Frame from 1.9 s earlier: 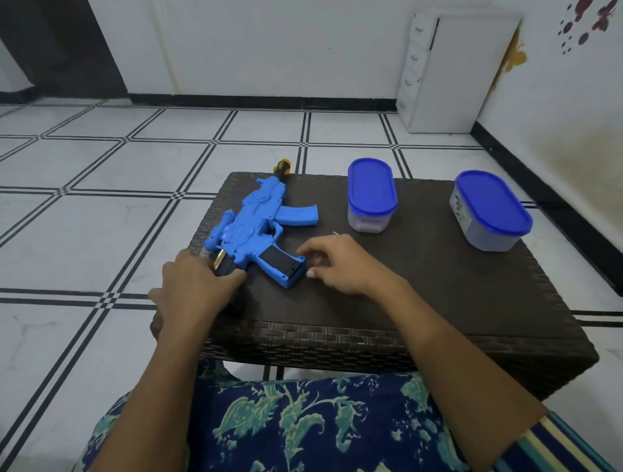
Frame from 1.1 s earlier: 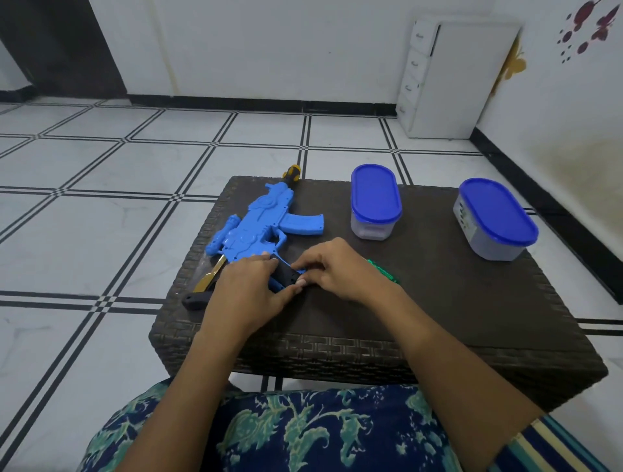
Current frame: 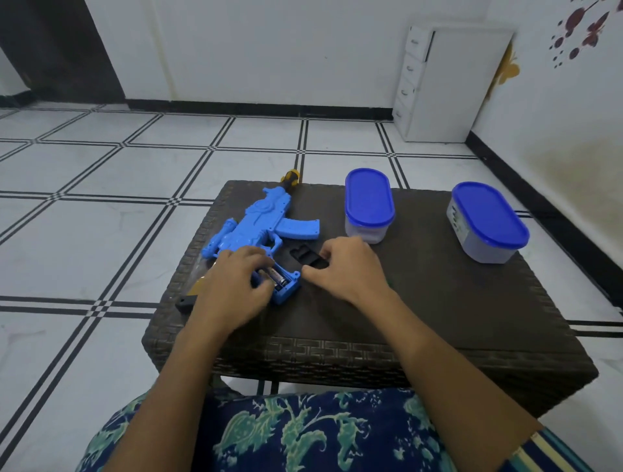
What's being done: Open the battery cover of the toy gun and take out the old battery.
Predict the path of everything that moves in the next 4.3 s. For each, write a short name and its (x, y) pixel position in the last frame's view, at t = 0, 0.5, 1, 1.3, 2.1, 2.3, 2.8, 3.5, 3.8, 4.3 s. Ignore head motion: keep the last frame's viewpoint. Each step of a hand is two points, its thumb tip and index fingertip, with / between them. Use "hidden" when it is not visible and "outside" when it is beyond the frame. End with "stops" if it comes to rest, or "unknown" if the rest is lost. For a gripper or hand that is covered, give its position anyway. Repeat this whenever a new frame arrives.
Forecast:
blue toy gun: (251, 235) (249, 236) (244, 241) (241, 243) stops
green-handled screwdriver: (371, 270) (366, 266) (368, 237) (344, 234) (287, 248) (314, 238) (316, 242) (324, 243) (304, 246) (317, 247)
left hand: (272, 279)/(277, 264) (302, 295)/(298, 247) (328, 298)/(302, 267) (322, 288)/(311, 248) (309, 281)/(316, 253) (318, 283)/(309, 247) (320, 283)/(307, 243) (320, 283)/(306, 243) (319, 282)/(310, 251) (320, 283)/(307, 243)
right hand: (303, 265)/(328, 266) (358, 290)/(373, 272) (373, 227)/(382, 249) (338, 226)/(342, 235) (286, 246)/(299, 248) (306, 231)/(323, 242) (312, 244)/(319, 261) (326, 236)/(319, 253) (298, 243)/(316, 265) (318, 240)/(320, 259)

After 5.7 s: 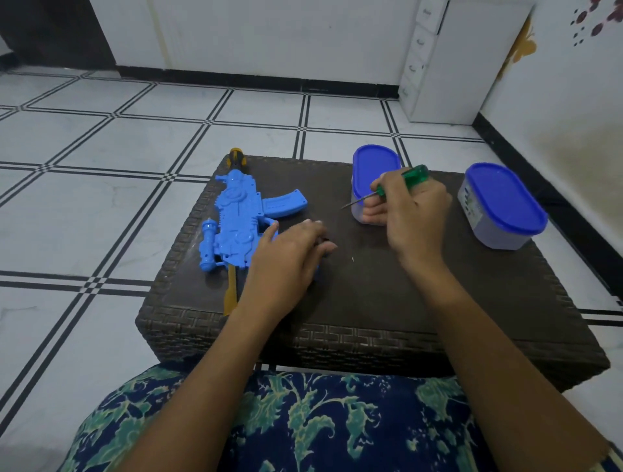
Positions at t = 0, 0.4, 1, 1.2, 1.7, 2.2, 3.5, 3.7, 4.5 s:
green-handled screwdriver: (387, 188) (425, 197) (337, 213) (327, 218) (309, 214) (324, 211) (320, 233) (354, 216) (303, 242)
copper and white AA battery: hidden hidden hidden hidden hidden hidden (302, 252) (326, 234) hidden
left hand: (332, 241)/(327, 233) (364, 269)/(357, 233) (325, 275)/(308, 226) (322, 270)/(309, 226) (320, 268)/(311, 228) (320, 268)/(306, 225) (325, 273)/(304, 228) (324, 273)/(302, 225) (268, 271)/(212, 243)
right hand: (386, 181)/(371, 192) (417, 188)/(406, 203) (322, 212)/(334, 234) (314, 215)/(334, 239) (294, 214)/(313, 233) (309, 212)/(323, 231) (306, 260)/(312, 248) (331, 241)/(342, 231) (281, 274)/(299, 255)

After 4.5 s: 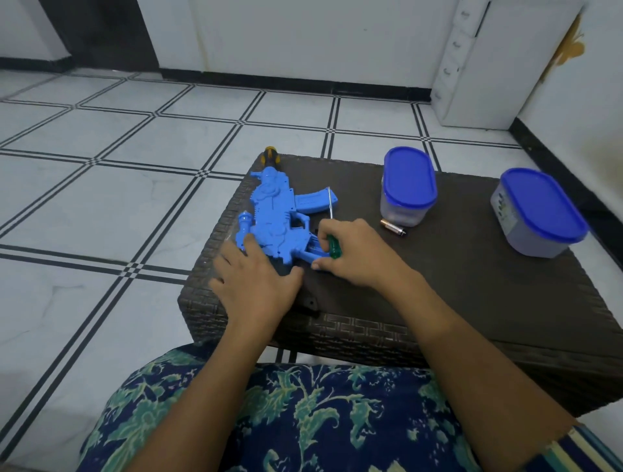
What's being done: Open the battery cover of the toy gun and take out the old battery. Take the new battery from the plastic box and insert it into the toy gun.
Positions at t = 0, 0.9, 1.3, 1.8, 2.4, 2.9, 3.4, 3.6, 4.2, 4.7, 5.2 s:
blue toy gun: (273, 220) (305, 173) (283, 205) (284, 209) stops
green-handled screwdriver: (333, 236) (348, 220) (351, 220) (325, 218) (308, 228) (325, 213) (389, 205) (384, 221) (445, 223) (444, 260) (442, 271)
copper and white AA battery: hidden (311, 240) (312, 249) (314, 250) hidden hidden (358, 228) (360, 237) hidden hidden hidden
left hand: (298, 262)/(247, 233) (283, 243)/(268, 189) (287, 256)/(265, 215) (288, 258)/(267, 221) (289, 258)/(267, 222) (290, 258)/(269, 224) (291, 262)/(267, 207) (294, 263)/(275, 211) (392, 256)/(384, 239) (404, 261)/(399, 228) (501, 215)/(514, 193)
right hand: (311, 266)/(329, 249) (301, 248)/(334, 225) (312, 250)/(342, 225) (326, 249)/(316, 227) (328, 249)/(304, 237) (313, 241)/(317, 220) (364, 232)/(379, 220) (371, 244)/(376, 232) (433, 231)/(416, 215) (439, 270)/(446, 251) (516, 239)/(581, 222)

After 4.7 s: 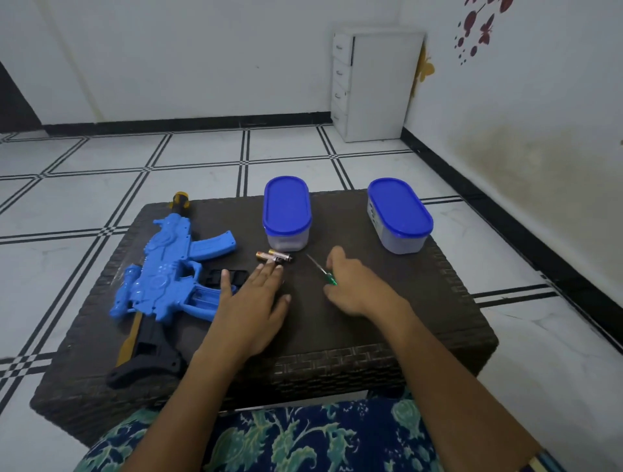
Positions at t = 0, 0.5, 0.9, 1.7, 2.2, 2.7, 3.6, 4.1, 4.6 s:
copper and white AA battery: (280, 256) (280, 256) (280, 256) (280, 256) (280, 256) (272, 253) (274, 261) (360, 217) (357, 226)
copper and white AA battery: (268, 258) (268, 258) (268, 258) (268, 258) (268, 258) (266, 256) (272, 265) (362, 220) (358, 240)
copper and white AA battery: hidden hidden hidden (265, 290) (265, 290) (268, 289) (230, 249) (341, 207) (347, 224)
clear oval plastic box: (396, 231) (399, 231) (401, 238) (349, 225) (336, 221) (350, 233) stops
blue oval lid: (400, 206) (402, 205) (399, 204) (329, 153) (272, 203) (263, 204) stops
left hand: (287, 289)/(281, 257) (358, 227)/(366, 206) (397, 236)/(398, 221) (321, 140)/(320, 145) (245, 211)/(226, 219) (272, 288)/(278, 277) (236, 253)/(235, 254) (343, 208)/(340, 217) (322, 198)/(310, 186)
right hand: (324, 287)/(328, 268) (383, 244)/(427, 218) (382, 239)/(413, 221) (344, 262)/(379, 218) (311, 251)/(336, 206) (263, 258)/(273, 248) (275, 265)/(276, 258) (356, 218)/(362, 216) (375, 214)/(380, 202)

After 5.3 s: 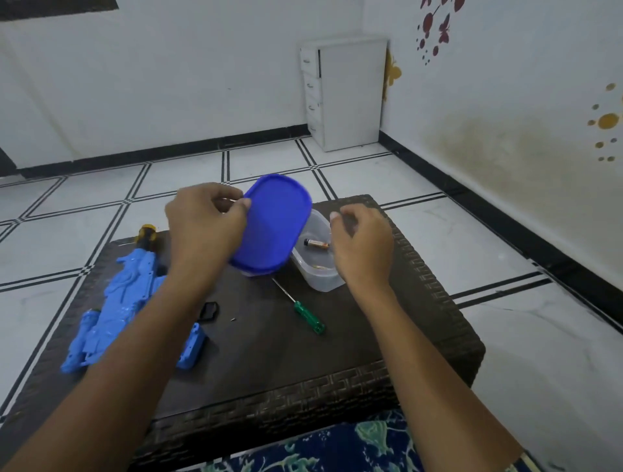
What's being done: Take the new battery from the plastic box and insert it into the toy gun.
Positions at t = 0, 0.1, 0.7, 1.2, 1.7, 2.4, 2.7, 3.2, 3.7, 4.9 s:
clear oval plastic box: (318, 255) (318, 255) (326, 271) (325, 271) (329, 274) (330, 271) (329, 257) hidden hidden (330, 256)
blue oval lid: (272, 223) (291, 215) (313, 234) (316, 236) (327, 247) (326, 246) (325, 233) (330, 237) stops
clear oval plastic box: (252, 260) (252, 260) (252, 260) (252, 260) (252, 260) (257, 257) (251, 259) (257, 273) (255, 273) (248, 250)
blue oval lid: (250, 225) (250, 225) (250, 225) (250, 225) (250, 225) (254, 227) (248, 228) (255, 244) (254, 245) (305, 208)
left hand: (246, 196)/(248, 193) (264, 203)/(260, 204) (303, 229)/(295, 247) (307, 238)/(299, 259) (291, 216)/(289, 219) (275, 215)/(245, 205) (264, 242)/(236, 222) (244, 231)/(228, 213) (239, 232)/(240, 219) (274, 224)/(294, 205)
right hand: (337, 209)/(339, 209) (333, 201)/(327, 211) (349, 225)/(345, 232) (343, 238)/(353, 246) (327, 213)/(336, 224) (324, 209)/(335, 222) (326, 194)/(333, 197) (243, 210)/(259, 219) (222, 200)/(252, 213) (336, 202)/(338, 195)

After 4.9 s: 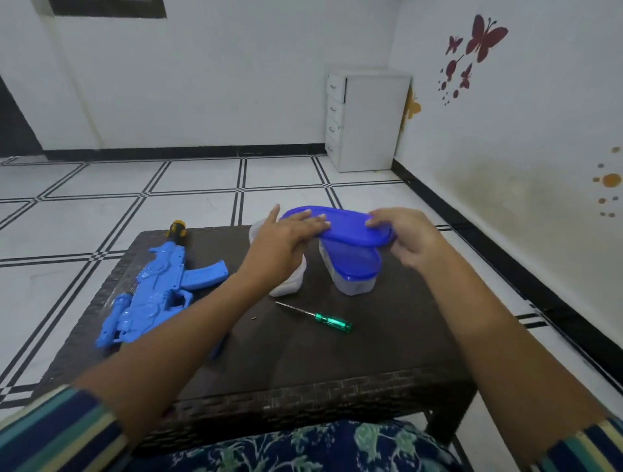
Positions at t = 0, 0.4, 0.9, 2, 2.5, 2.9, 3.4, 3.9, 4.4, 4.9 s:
blue toy gun: (154, 297) (154, 297) (154, 297) (154, 297) (155, 294) (154, 294) (155, 291) (153, 290) (168, 286) (167, 285)
white AA battery: hidden hidden hidden (191, 316) (196, 330) (185, 335) (187, 334) (190, 336) (190, 347) (190, 347)
blue oval lid: (337, 225) (355, 245) stops
left hand: (305, 235)/(326, 221) (323, 247)/(344, 234) (263, 255)/(258, 245) (182, 309)/(187, 303) (174, 320)/(172, 308) (169, 317)/(171, 308) (165, 317)/(169, 306) (163, 325)/(171, 307) (170, 314)/(178, 310) (168, 309)/(176, 309)
right hand: (364, 223)/(367, 217) (383, 248)/(389, 245) (279, 255)/(277, 248) (181, 301)/(192, 294) (200, 332)/(202, 321) (189, 338)/(190, 332) (193, 334)/(199, 317) (196, 333)/(179, 312) (278, 250)/(270, 244) (277, 265)/(275, 262)

